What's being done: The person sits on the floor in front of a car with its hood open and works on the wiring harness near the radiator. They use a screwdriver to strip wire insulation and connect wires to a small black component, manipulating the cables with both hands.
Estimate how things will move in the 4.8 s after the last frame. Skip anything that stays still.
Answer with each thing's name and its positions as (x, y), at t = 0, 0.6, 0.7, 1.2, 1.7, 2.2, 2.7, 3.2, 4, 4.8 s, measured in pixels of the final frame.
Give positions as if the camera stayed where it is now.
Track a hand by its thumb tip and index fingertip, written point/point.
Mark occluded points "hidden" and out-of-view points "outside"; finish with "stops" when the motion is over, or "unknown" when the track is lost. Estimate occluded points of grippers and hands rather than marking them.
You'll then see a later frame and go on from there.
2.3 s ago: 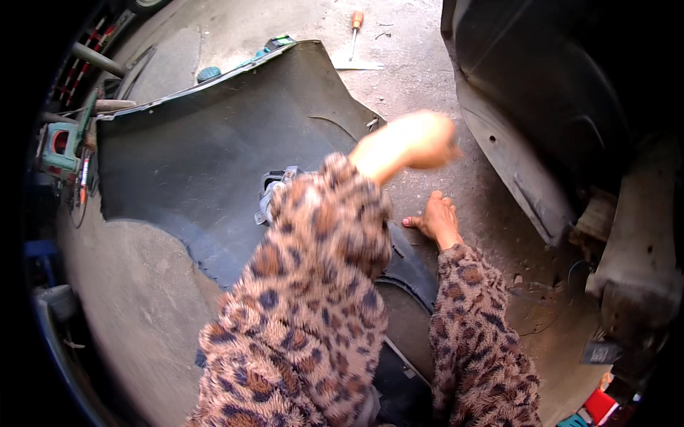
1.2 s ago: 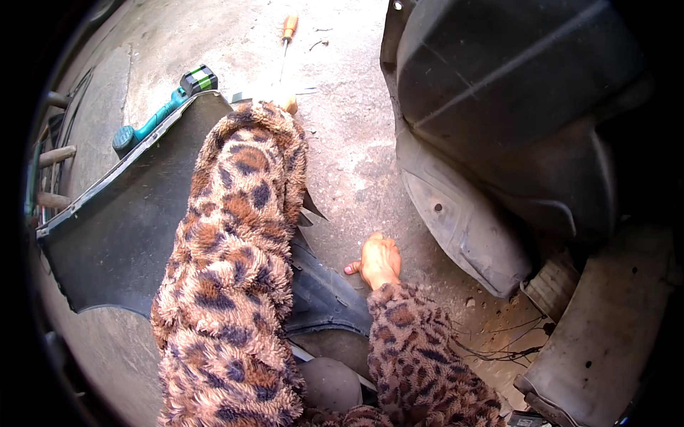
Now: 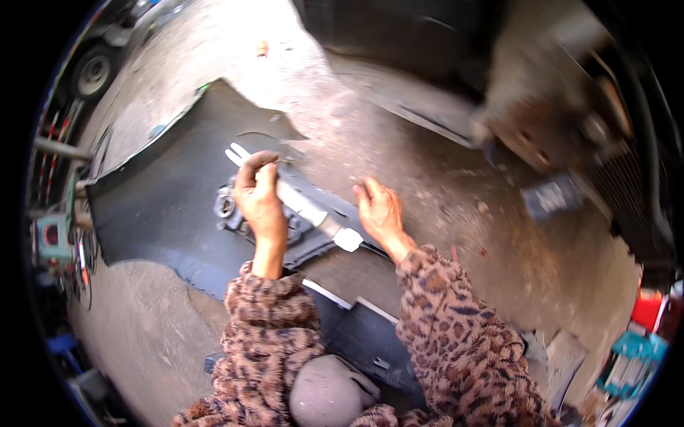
flat metal forked pry tool: (296, 200) (397, 187) (416, 194) (495, 226) (551, 231) (593, 253) (594, 256) (591, 252) (586, 243) (568, 241)
bundle of thin wires: (505, 180) (505, 180) (505, 180) (521, 150) (531, 149) (525, 145) (533, 153) (528, 153) (521, 131) (534, 150)
left hand: (278, 161)/(280, 152) (477, 243)/(492, 228) (512, 243)/(524, 217) (508, 139)/(481, 134) (518, 129)/(506, 128) (519, 132)/(515, 129) (523, 127)/(522, 122) (515, 125)/(515, 117) (513, 134)/(508, 133) (521, 124)/(516, 138)
right hand: (358, 190)/(363, 182) (401, 248)/(391, 257) (398, 251)/(387, 257) (460, 248)/(441, 248) (518, 237)/(522, 213) (565, 236)/(565, 212) (567, 232)/(564, 213) (561, 238)/(563, 212) (537, 233)/(540, 207) (533, 220)/(537, 186)

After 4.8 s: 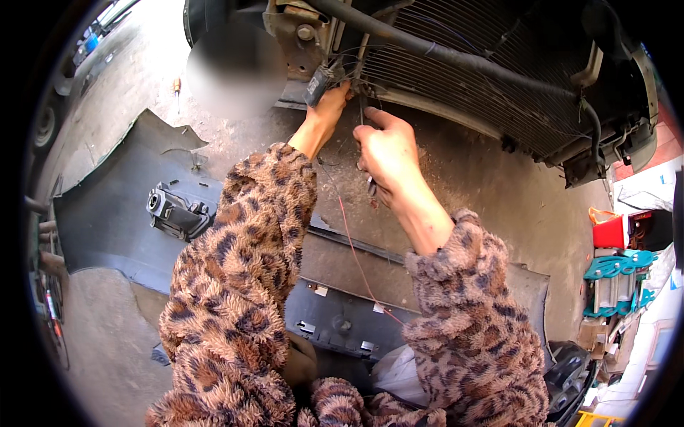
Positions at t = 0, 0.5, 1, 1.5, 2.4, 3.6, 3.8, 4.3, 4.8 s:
flat metal forked pry tool: (363, 115) (319, 173) (323, 167) (346, 140) (397, 153) (354, 87) (352, 89) (346, 144) (337, 157)
bundle of thin wires: (347, 85) (322, 84) (331, 84) (329, 81) (330, 79) (324, 70) (323, 70) (319, 73) (319, 76)
left hand: (349, 78)/(349, 90) (340, 77)/(337, 81) (345, 84)/(325, 84) (341, 81)/(318, 77) (343, 77)/(328, 79) (339, 74)/(327, 78) (342, 75)/(334, 74) (342, 78)/(332, 85) (331, 87)/(325, 88)
right hand: (358, 130)/(367, 112) (338, 118)/(333, 107) (340, 111)/(333, 107) (350, 115)/(345, 104) (371, 104)/(370, 113) (349, 130)/(352, 114) (349, 123)/(357, 108) (353, 90)/(353, 91) (347, 91)/(347, 94)

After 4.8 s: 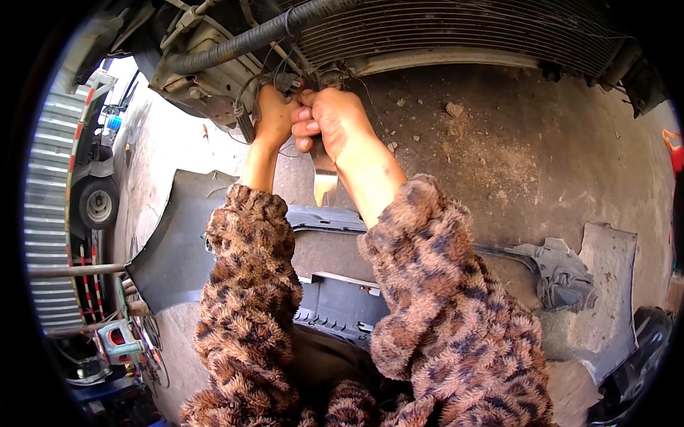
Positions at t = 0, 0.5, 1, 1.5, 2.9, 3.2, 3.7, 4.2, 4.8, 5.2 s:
flat metal forked pry tool: (323, 165) (298, 191) (350, 143) (412, 112) (384, 126) (374, 127) (385, 120) (390, 122) (367, 139) (401, 122)
bundle of thin wires: (286, 85) (288, 90) (335, 133) (345, 154) (340, 153) (337, 163) (334, 162) (339, 161) (331, 155) (301, 153)
left hand: (303, 90)/(301, 92) (315, 91)/(312, 92) (338, 130)/(343, 131) (365, 140)/(370, 146) (348, 139)/(356, 141) (341, 146)/(350, 138) (346, 146)/(351, 145) (349, 143)/(356, 142) (338, 137)/(344, 139) (321, 139)/(319, 138)
right hand: (303, 94)/(301, 98) (329, 107)/(330, 107) (365, 146)/(368, 150) (418, 125)/(420, 120) (364, 135)/(368, 134) (348, 140)/(356, 134) (353, 139)/(363, 131) (358, 139)/(366, 137) (354, 151)/(365, 150) (393, 126)/(394, 132)

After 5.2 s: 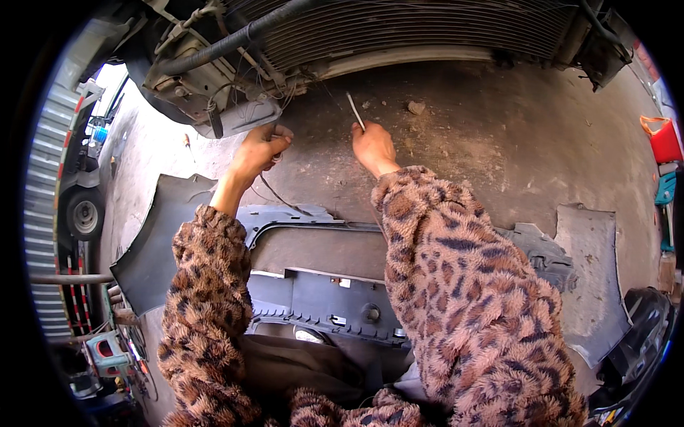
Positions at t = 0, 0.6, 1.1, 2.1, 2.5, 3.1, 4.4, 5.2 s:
flat metal forked pry tool: (357, 115) (372, 112) (382, 174) stops
bundle of thin wires: (271, 152) (270, 165) (279, 165) (269, 146) (266, 159) (273, 145) (288, 143) (282, 127)
left hand: (289, 138)/(289, 138) (274, 158)/(276, 155) (283, 159)/(287, 161) (273, 142)/(280, 134) (275, 137)/(284, 145) (262, 145)/(278, 153) (292, 131)/(292, 148) (275, 119)/(284, 140)
right hand: (357, 124)/(360, 131) (371, 120)/(381, 117) (316, 81)/(324, 75) (326, 90)/(327, 89) (353, 90)/(355, 91) (362, 112)/(371, 114) (353, 125)/(358, 126) (313, 79)/(317, 83)

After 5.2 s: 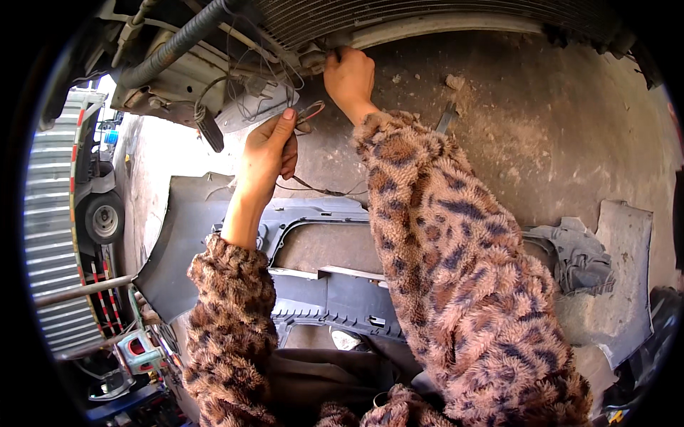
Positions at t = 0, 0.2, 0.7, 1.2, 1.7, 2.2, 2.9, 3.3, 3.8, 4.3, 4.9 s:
bundle of thin wires: (300, 117) (307, 111) (331, 99) (341, 70) (340, 85) (321, 96) (322, 110) (319, 115) (327, 113) (345, 102) (351, 91)
left hand: (290, 108)/(305, 132) (296, 104)/(310, 125) (327, 77)/(333, 78) (311, 45)/(318, 45) (320, 62)/(326, 65) (311, 78)/(316, 78) (305, 91)/(330, 90) (309, 103)/(324, 105) (312, 105)/(327, 98) (336, 92)/(349, 86) (318, 98)/(321, 70)
right hand: (333, 53)/(338, 57) (353, 46)/(357, 55) (430, 74)/(433, 77) (420, 81)/(419, 78) (440, 101)/(437, 97) (378, 59)/(374, 42) (341, 73)/(329, 51) (331, 110)/(333, 92) (326, 120)/(335, 100) (343, 101)/(349, 97) (347, 115)/(357, 99)

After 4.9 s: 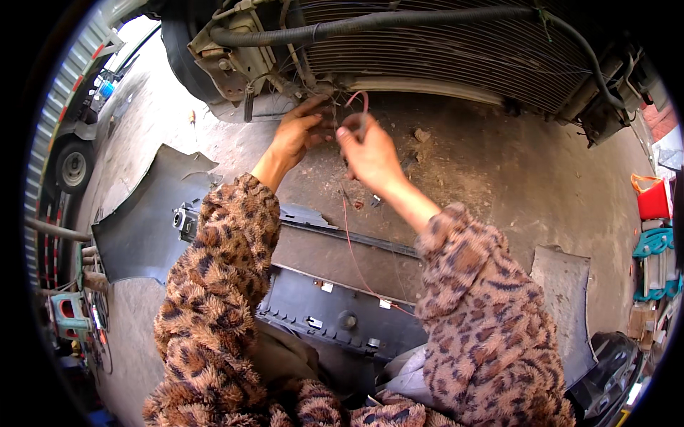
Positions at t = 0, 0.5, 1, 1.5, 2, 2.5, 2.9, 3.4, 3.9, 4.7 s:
bundle of thin wires: (344, 117) (349, 126) (359, 123) (363, 127) (359, 146) (352, 153) (338, 150) (337, 154) (335, 139) (305, 152)
left hand: (319, 116)/(326, 96) (338, 126)/(357, 115) (329, 122)/(337, 107) (338, 128)/(346, 120) (352, 145)/(352, 131) (348, 136)/(356, 133) (338, 125)/(351, 121) (329, 129)/(333, 133) (320, 122)/(323, 128) (308, 110)/(306, 130)
right hand: (338, 132)/(347, 124) (349, 119)/(353, 114) (372, 117)/(371, 126) (379, 117)/(374, 124) (358, 125)/(351, 131) (351, 130)/(346, 155) (339, 128)/(329, 163) (342, 146)/(336, 160) (347, 148)/(345, 138) (306, 180)/(311, 171)

